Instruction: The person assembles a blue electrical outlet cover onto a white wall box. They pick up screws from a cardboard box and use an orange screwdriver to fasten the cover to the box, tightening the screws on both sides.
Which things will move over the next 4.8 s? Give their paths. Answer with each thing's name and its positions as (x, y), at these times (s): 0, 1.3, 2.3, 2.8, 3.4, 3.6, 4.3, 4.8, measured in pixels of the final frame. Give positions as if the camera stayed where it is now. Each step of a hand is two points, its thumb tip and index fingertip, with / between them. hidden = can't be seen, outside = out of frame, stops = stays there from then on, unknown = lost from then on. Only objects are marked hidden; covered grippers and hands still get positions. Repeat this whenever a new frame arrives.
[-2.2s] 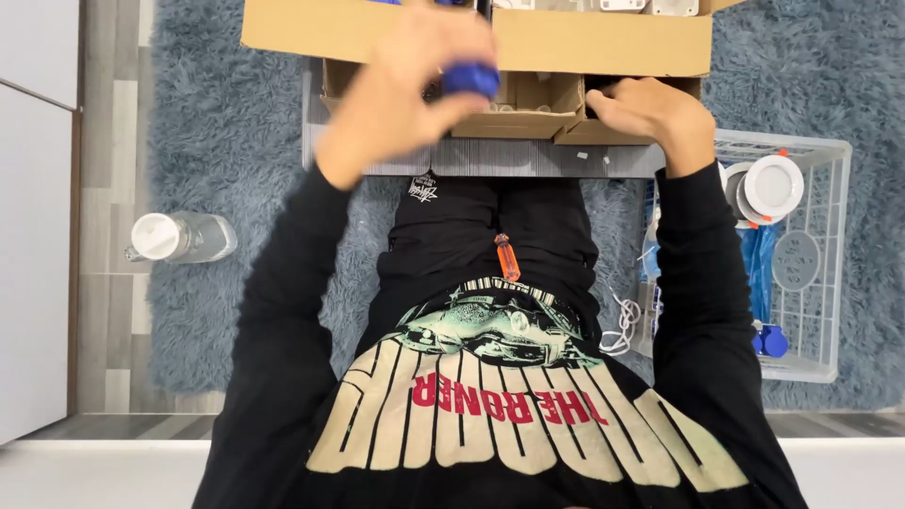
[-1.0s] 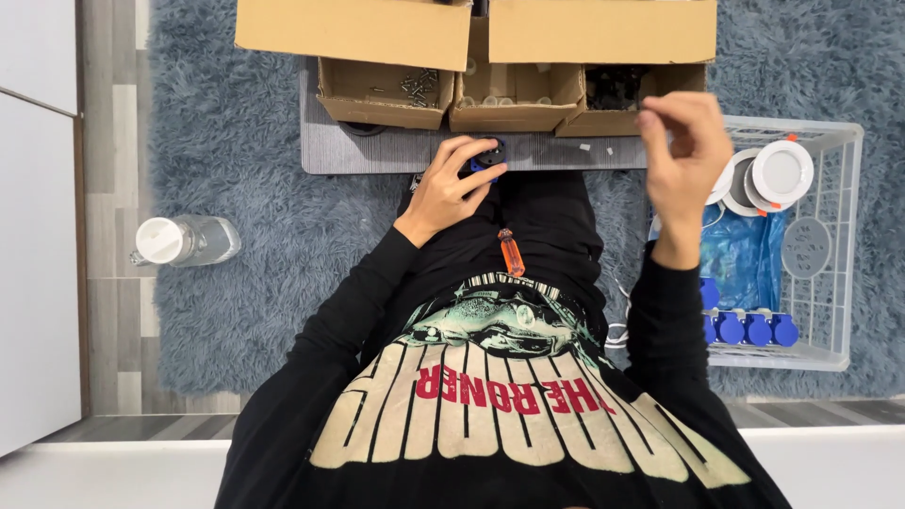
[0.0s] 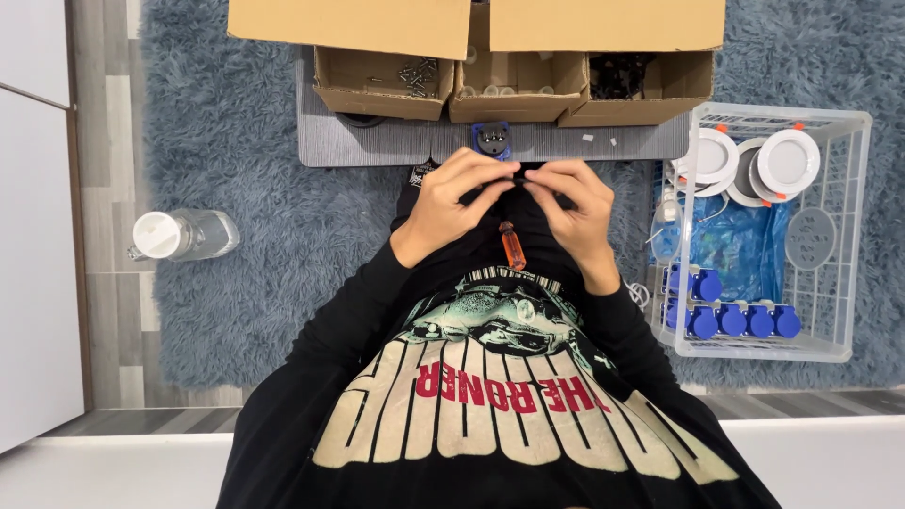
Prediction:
blue outlet cover: (491, 140) (500, 147) (496, 145) (496, 145) (491, 150) (488, 149) (494, 167) (492, 168)
black rubber gasket: (520, 174) (500, 143) (496, 141) (496, 143) (491, 149) (488, 147) (494, 166) (492, 166)
left hand: (508, 180)/(519, 166) (482, 156)/(489, 151) (482, 151)/(485, 154) (484, 163)/(481, 162) (498, 177)/(474, 131) (492, 181)/(473, 130) (496, 195)/(478, 141) (494, 207)/(459, 138)
right hand: (526, 180)/(528, 171) (517, 155)/(518, 148) (510, 150)/(508, 150) (512, 157)/(507, 158) (510, 163)/(506, 162) (511, 170)/(504, 167) (520, 153)/(514, 148) (512, 189)/(511, 181)

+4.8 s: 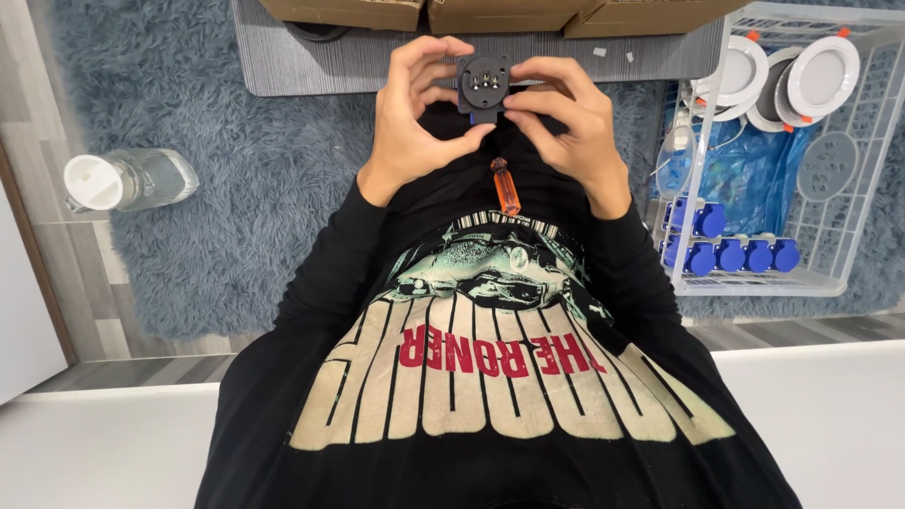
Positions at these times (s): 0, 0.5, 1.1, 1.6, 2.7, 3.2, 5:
blue outlet cover: (484, 86) (484, 94) (490, 97) (494, 103) (497, 106) (501, 115) (435, 92)
black rubber gasket: (484, 83) (484, 91) (490, 96) (494, 103) (497, 106) (501, 117) (433, 92)
left hand: (486, 136)/(442, 45) (488, 142)/(442, 47) (493, 144)/(450, 58) (496, 147)/(454, 71) (495, 133)/(491, 81) (482, 112)/(487, 101) (456, 137)/(426, 54)
right hand: (509, 113)/(508, 104) (513, 114)/(508, 113) (514, 115)/(510, 116) (519, 118)/(515, 124) (522, 91)/(521, 83) (524, 101)/(526, 88) unknown

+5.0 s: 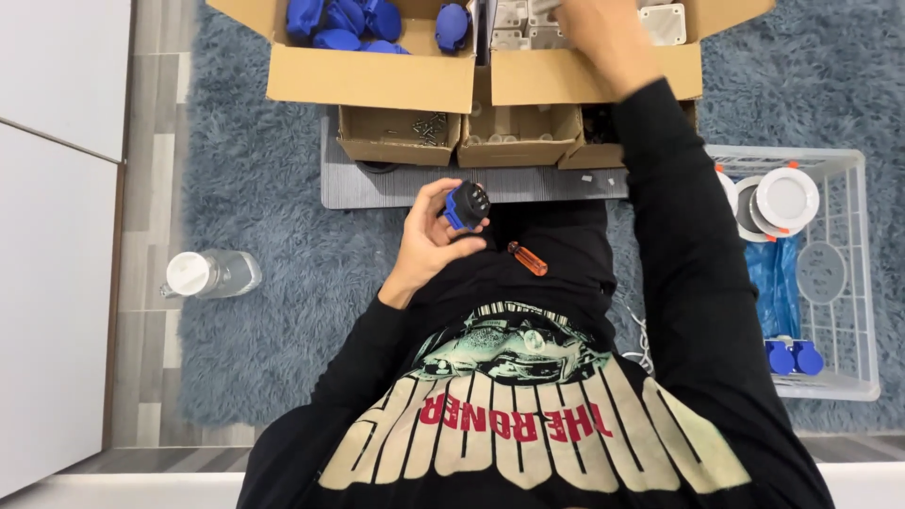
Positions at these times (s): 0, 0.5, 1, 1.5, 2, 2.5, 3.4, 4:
blue outlet cover: (465, 206) (474, 232) (503, 239) (503, 239) (502, 238) (491, 245) (458, 225) (459, 227)
white wall box: hidden (526, 221) (531, 237) (533, 238) (534, 239) (513, 236) (485, 220) (486, 221)
left hand: (481, 238)/(459, 182) (493, 259)/(475, 204) (512, 265)/(502, 223) (512, 267)/(499, 224) (511, 268)/(497, 222) (499, 250)/(496, 199) (466, 209)/(475, 195) (469, 210)/(477, 198)

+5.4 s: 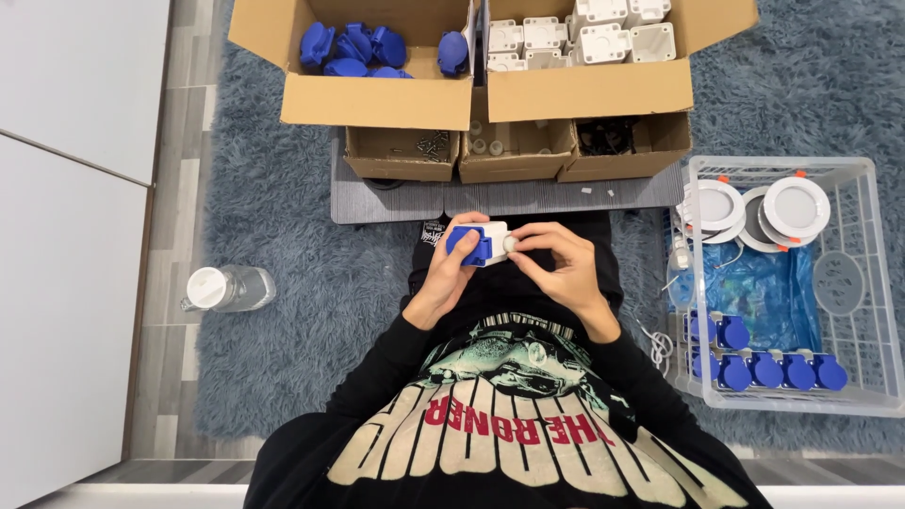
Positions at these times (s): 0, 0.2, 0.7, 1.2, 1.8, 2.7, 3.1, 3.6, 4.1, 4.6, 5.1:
blue outlet cover: (468, 245) (470, 246) (483, 255) (490, 253) (480, 199) (494, 190) stops
white wall box: (491, 240) (491, 241) (490, 236) (493, 232) (482, 206) (493, 200) stops
orange screwdriver: (531, 271) (531, 271) (531, 271) (531, 271) (543, 253) (563, 225) (482, 149) (450, 136) (490, 125) (523, 141) (546, 160)
small metal screw: hidden hidden hidden hidden hidden hidden hidden hidden (411, 134) (425, 144) (419, 169)
left hand: (475, 229)/(486, 219) (480, 232)/(487, 220) (507, 256)/(493, 224) (515, 254)/(496, 218) (504, 219)/(480, 179) (511, 221)/(488, 170) (505, 216)/(483, 172) (503, 217)/(476, 173) (432, 152)/(410, 120) (425, 152)/(424, 137) (419, 177)/(414, 166)
right hand: (509, 255)/(514, 249) (512, 252)/(514, 249) (514, 248)/(515, 240) (522, 242)/(519, 235) (521, 277)/(522, 267) (612, 223)/(619, 203) (605, 162)/(653, 150) (475, 146)/(490, 114) (547, 127)/(583, 110) (591, 131)/(627, 117) (627, 148)/(665, 130)

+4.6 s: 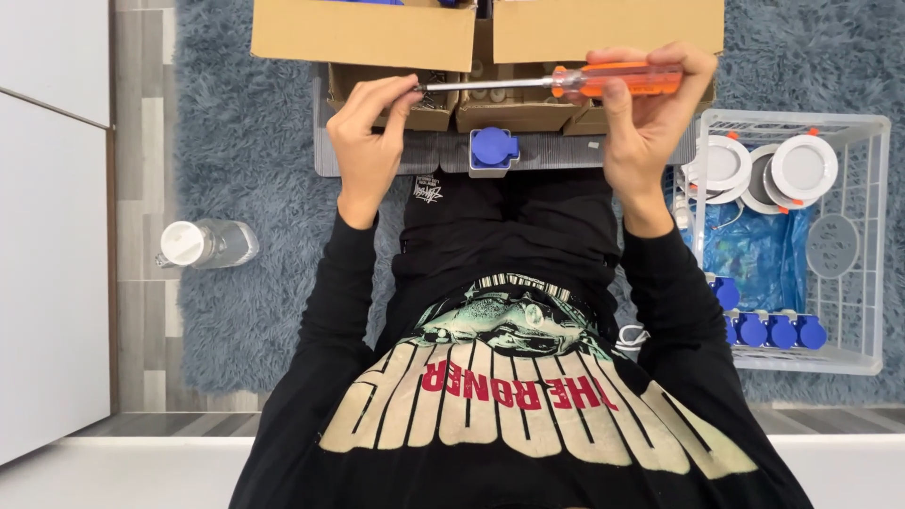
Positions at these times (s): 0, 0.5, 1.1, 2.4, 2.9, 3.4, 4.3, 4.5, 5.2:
orange screwdriver: (561, 82) (584, 103) (584, 119) hidden (540, 69) (538, 73) (532, 73) (529, 81) (535, 81)
small metal screw: (419, 89) (412, 118) (421, 123) hidden (502, 132) stops
left hand: (417, 98)/(416, 80) (410, 128)/(405, 115) (413, 130)/(405, 119) (513, 168)/(496, 137) stops
right hand: (610, 78)/(654, 63) (649, 99)/(695, 80) (629, 129)/(686, 101) unknown

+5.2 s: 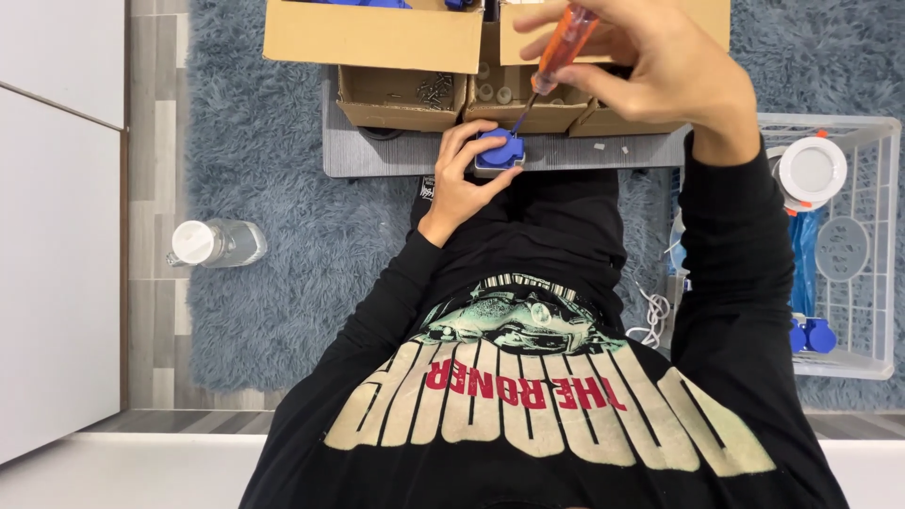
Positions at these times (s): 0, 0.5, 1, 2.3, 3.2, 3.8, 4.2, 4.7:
orange screwdriver: (546, 78) (546, 66) (541, 76) (488, 66) (551, 68) (568, 68) (581, 73) (598, 96)
small metal screw: hidden hidden hidden hidden (428, 80) (429, 81) (438, 83) (448, 114)
left hand: (518, 168)/(505, 141) (517, 169)/(504, 142) (518, 169)/(505, 142) (519, 168)/(506, 142) (428, 91)/(423, 71) (426, 92)/(425, 80) (433, 97)/(425, 88) (449, 122)/(441, 113)
right hand: (563, 74)/(543, 22) (495, 61)/outside (530, 73)/(543, 10) (504, 72)/(527, 29) (584, 71)/(633, 42) (605, 69)/(657, 41) (622, 75)/(677, 48) (643, 97)/(703, 71)

